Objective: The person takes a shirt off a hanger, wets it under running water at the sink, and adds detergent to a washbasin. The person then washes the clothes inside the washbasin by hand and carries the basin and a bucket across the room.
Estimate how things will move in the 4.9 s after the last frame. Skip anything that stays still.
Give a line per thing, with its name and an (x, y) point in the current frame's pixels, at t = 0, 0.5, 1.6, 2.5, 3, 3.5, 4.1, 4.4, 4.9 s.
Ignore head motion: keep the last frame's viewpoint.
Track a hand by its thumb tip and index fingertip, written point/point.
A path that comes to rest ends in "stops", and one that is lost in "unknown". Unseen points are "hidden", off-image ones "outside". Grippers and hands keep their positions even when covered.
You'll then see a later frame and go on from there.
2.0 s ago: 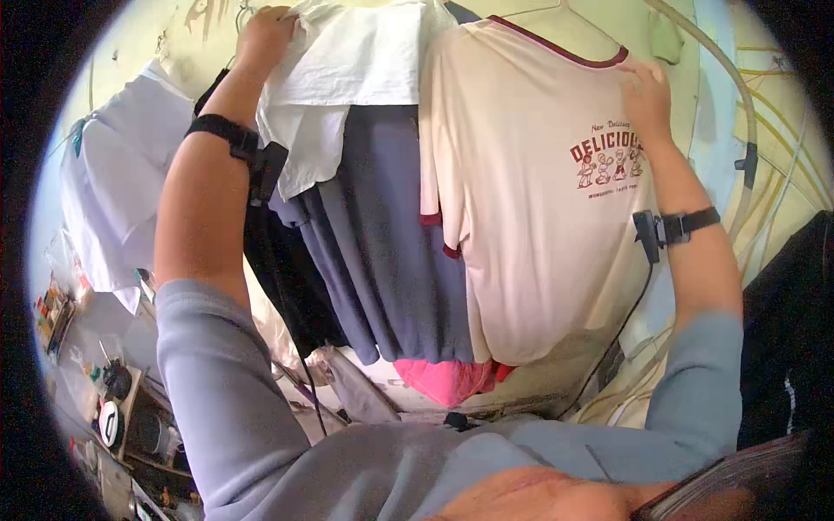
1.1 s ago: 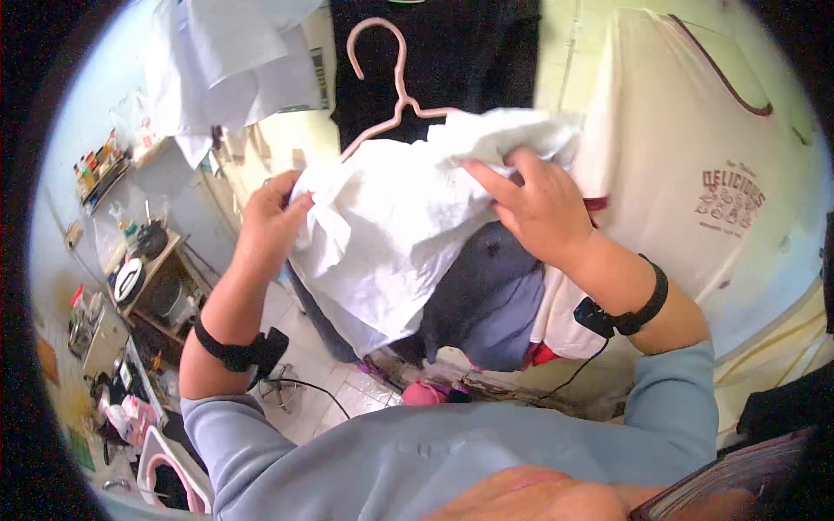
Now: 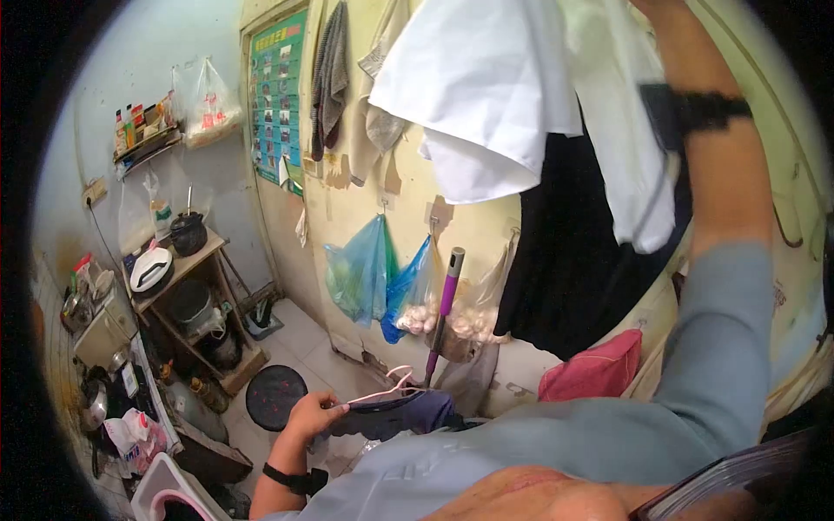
gray-blue T-shirt: (397, 417) hidden (425, 460) (214, 426) (176, 434) (159, 487) (163, 499) (162, 496) (156, 494)
pink clothes hanger: (395, 388) hidden (390, 354) (176, 339) (124, 377) (114, 462) (123, 490) stops

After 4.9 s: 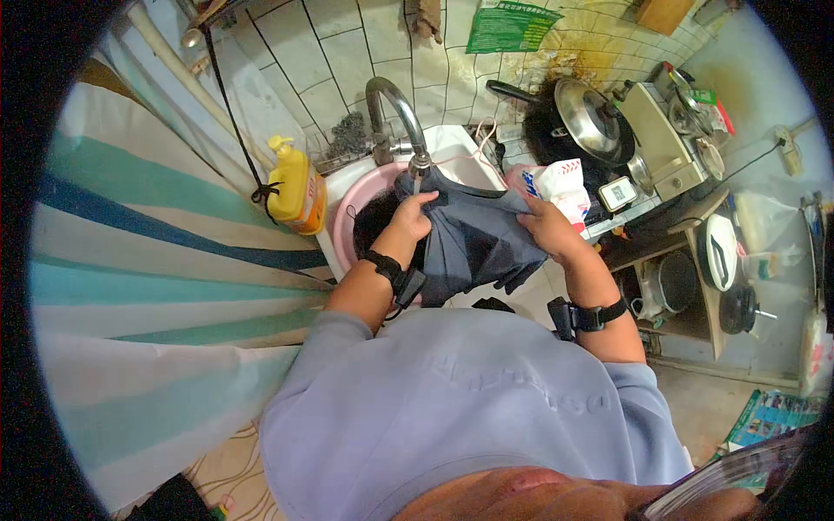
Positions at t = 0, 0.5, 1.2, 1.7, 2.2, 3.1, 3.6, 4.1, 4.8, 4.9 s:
gray-blue T-shirt: (476, 237) (471, 239) (473, 236) (477, 245) (482, 241) (476, 243) (479, 246) (486, 224) (514, 214) (520, 210)
pink clothes hanger: (478, 150) (470, 155) (475, 153) (486, 165) (503, 167) (486, 159) (489, 171) (488, 138) (545, 111) (551, 103)
left hand: (434, 185)/(439, 182) (429, 185)/(439, 184) (421, 180)/(427, 179) (425, 177)/(437, 181) (408, 180)/(414, 176) (400, 168)/(421, 172) (399, 178)/(411, 178) (442, 216)/(428, 213) (482, 243)/(436, 222) (493, 255)/(447, 229)
right hand: (517, 214)/(519, 208) (511, 214)/(516, 215) (516, 212)/(515, 205) (521, 223)/(520, 223) (544, 224)/(540, 220) (523, 225)/(523, 227) (523, 226)/(521, 222) (539, 194)/(531, 193) (595, 187)/(575, 180) (597, 184)/(579, 178)

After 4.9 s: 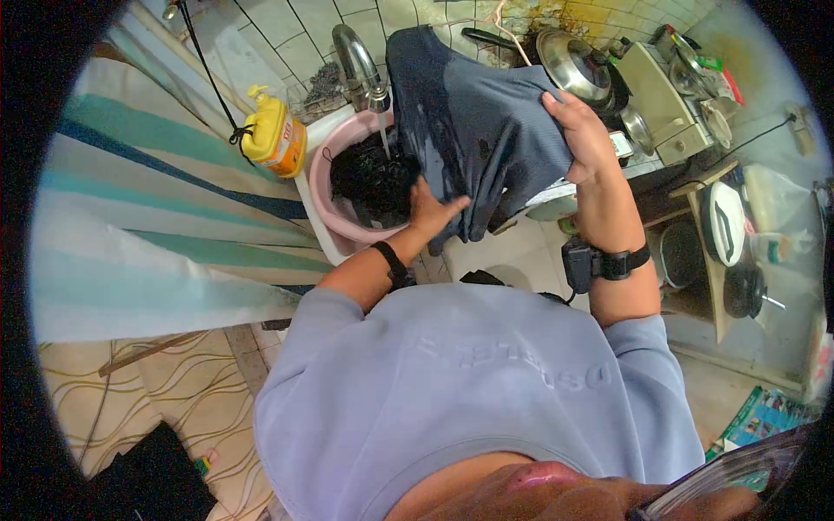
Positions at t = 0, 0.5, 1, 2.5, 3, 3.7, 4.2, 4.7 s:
gray-blue T-shirt: (478, 137) (483, 145) (444, 157) (431, 157) (428, 152) (451, 156) (422, 158) (426, 163)
pink clothes hanger: (504, 29) (510, 38) (476, 61) (438, 92) (432, 87) (458, 90) (436, 92) (447, 102)
left hand: (462, 193)/(416, 167) (453, 165)/(458, 158) (381, 147)/(380, 135) (369, 136)/(373, 134) (354, 131)/(363, 130) (396, 114)/(407, 114) (363, 114)/(370, 112) (360, 135)/(363, 130)
right hand: (544, 92)/(524, 88) (542, 103)/(524, 98) (505, 111)/(492, 111) (472, 129)/(464, 134) (468, 125)/(457, 129) (499, 131)/(486, 131) (467, 149)/(461, 145) (481, 162)/(466, 144)

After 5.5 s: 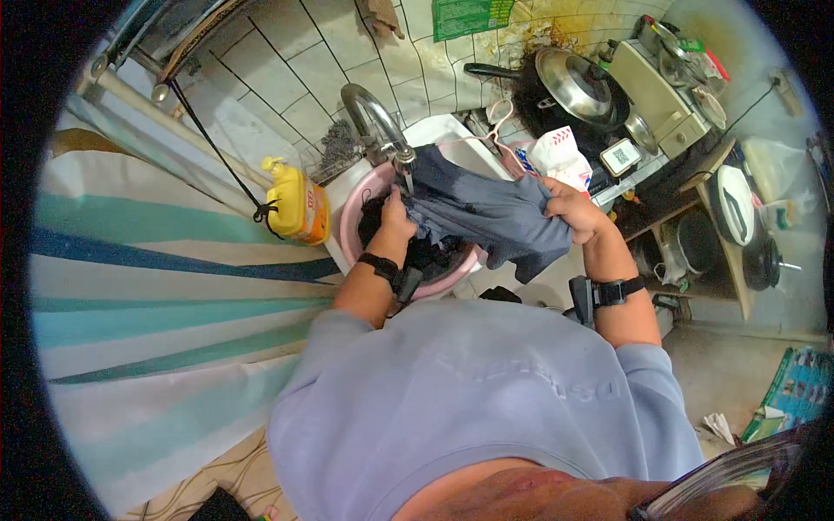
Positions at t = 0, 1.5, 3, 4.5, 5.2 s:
gray-blue T-shirt: (480, 212) (467, 218) (481, 177) (476, 207) (454, 204)
pink clothes hanger: (494, 135) (478, 154) (517, 107) (460, 131) (444, 134)
left hand: (396, 179)/(402, 183) (408, 180)/(422, 179) (394, 174)/(406, 176) (417, 170)/(401, 161) (416, 169)/(399, 170)
right hand: (547, 213)/(521, 184) (531, 213)/(512, 199) (559, 187)/(539, 161) (531, 200)/(505, 183) (486, 188)/(474, 180)

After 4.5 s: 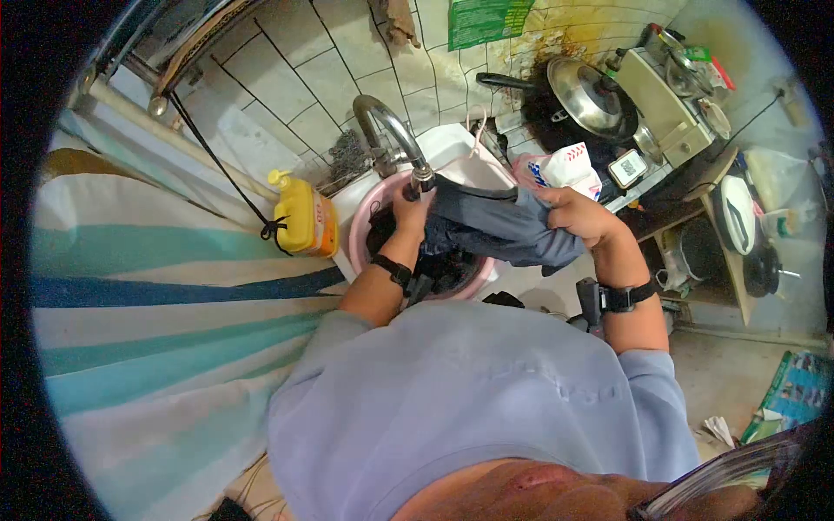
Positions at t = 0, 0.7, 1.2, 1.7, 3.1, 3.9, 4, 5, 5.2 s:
gray-blue T-shirt: (493, 225) (469, 221) (490, 219) (498, 236) (521, 209) (572, 171) (574, 182) (476, 179) (469, 180)
pink clothes hanger: (477, 147) (460, 149) (495, 146) (525, 168) (575, 129) hidden hidden hidden hidden
left hand: (430, 185)/(413, 174) (430, 185)/(412, 184) (401, 181)/(418, 182) (418, 169)/(397, 160) (424, 182)/(423, 178) (474, 241)/(452, 203) (476, 241)/(455, 205) (423, 261)/(406, 259) (415, 264)/(442, 281)
right hand: (550, 222)/(524, 204) (503, 207)/(491, 198) (543, 212)/(528, 196) (573, 243)/(556, 224) (613, 230)/(598, 201) (763, 193)/(734, 128) (782, 205)/(759, 143) unknown

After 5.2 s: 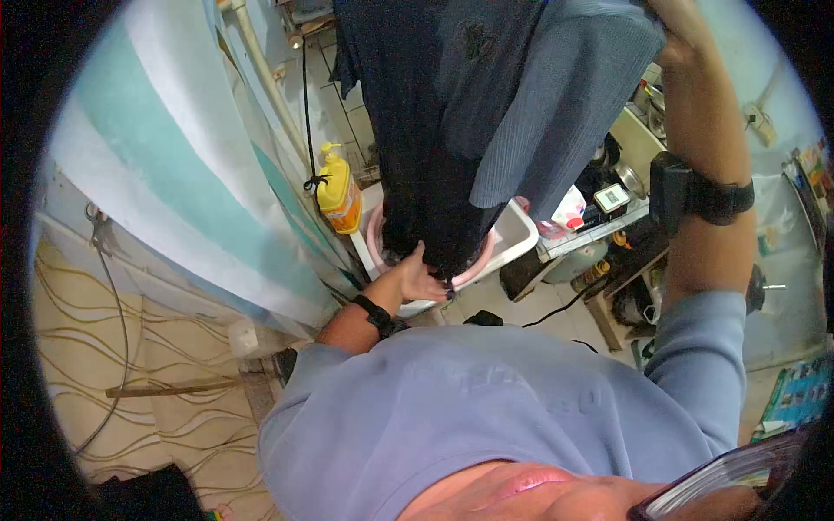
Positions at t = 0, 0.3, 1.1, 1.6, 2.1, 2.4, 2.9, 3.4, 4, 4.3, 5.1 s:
gray-blue T-shirt: (476, 117) (512, 114) (547, 111) (530, 107) (528, 121) (513, 125) (487, 163) (481, 164) (470, 174) (475, 197) (488, 234)
pink clothes hanger: hidden hidden outside (599, 8) (589, 10) (565, 21) (511, 52) (511, 54) (521, 71) (498, 113) (479, 152)
left hand: (423, 237)/(443, 261) (402, 204)/(435, 191) (468, 230)/(458, 193) (456, 198)/(459, 196) (425, 173)/(434, 167) (430, 183)/(437, 177) (413, 185)/(422, 185) (406, 177)/(421, 177) (403, 163)/(429, 166) (379, 142)/(424, 134) (427, 160)/(446, 164)
right hand: outside (654, 6)/outside (649, 63)/(628, 44) (633, 75)/(615, 57) (630, 103)/(612, 85) (614, 113)/(596, 95) (579, 133)/(562, 119) (573, 137)/(556, 121) (562, 164)/(550, 145) (539, 199)/(530, 181) (529, 241)/(523, 218)

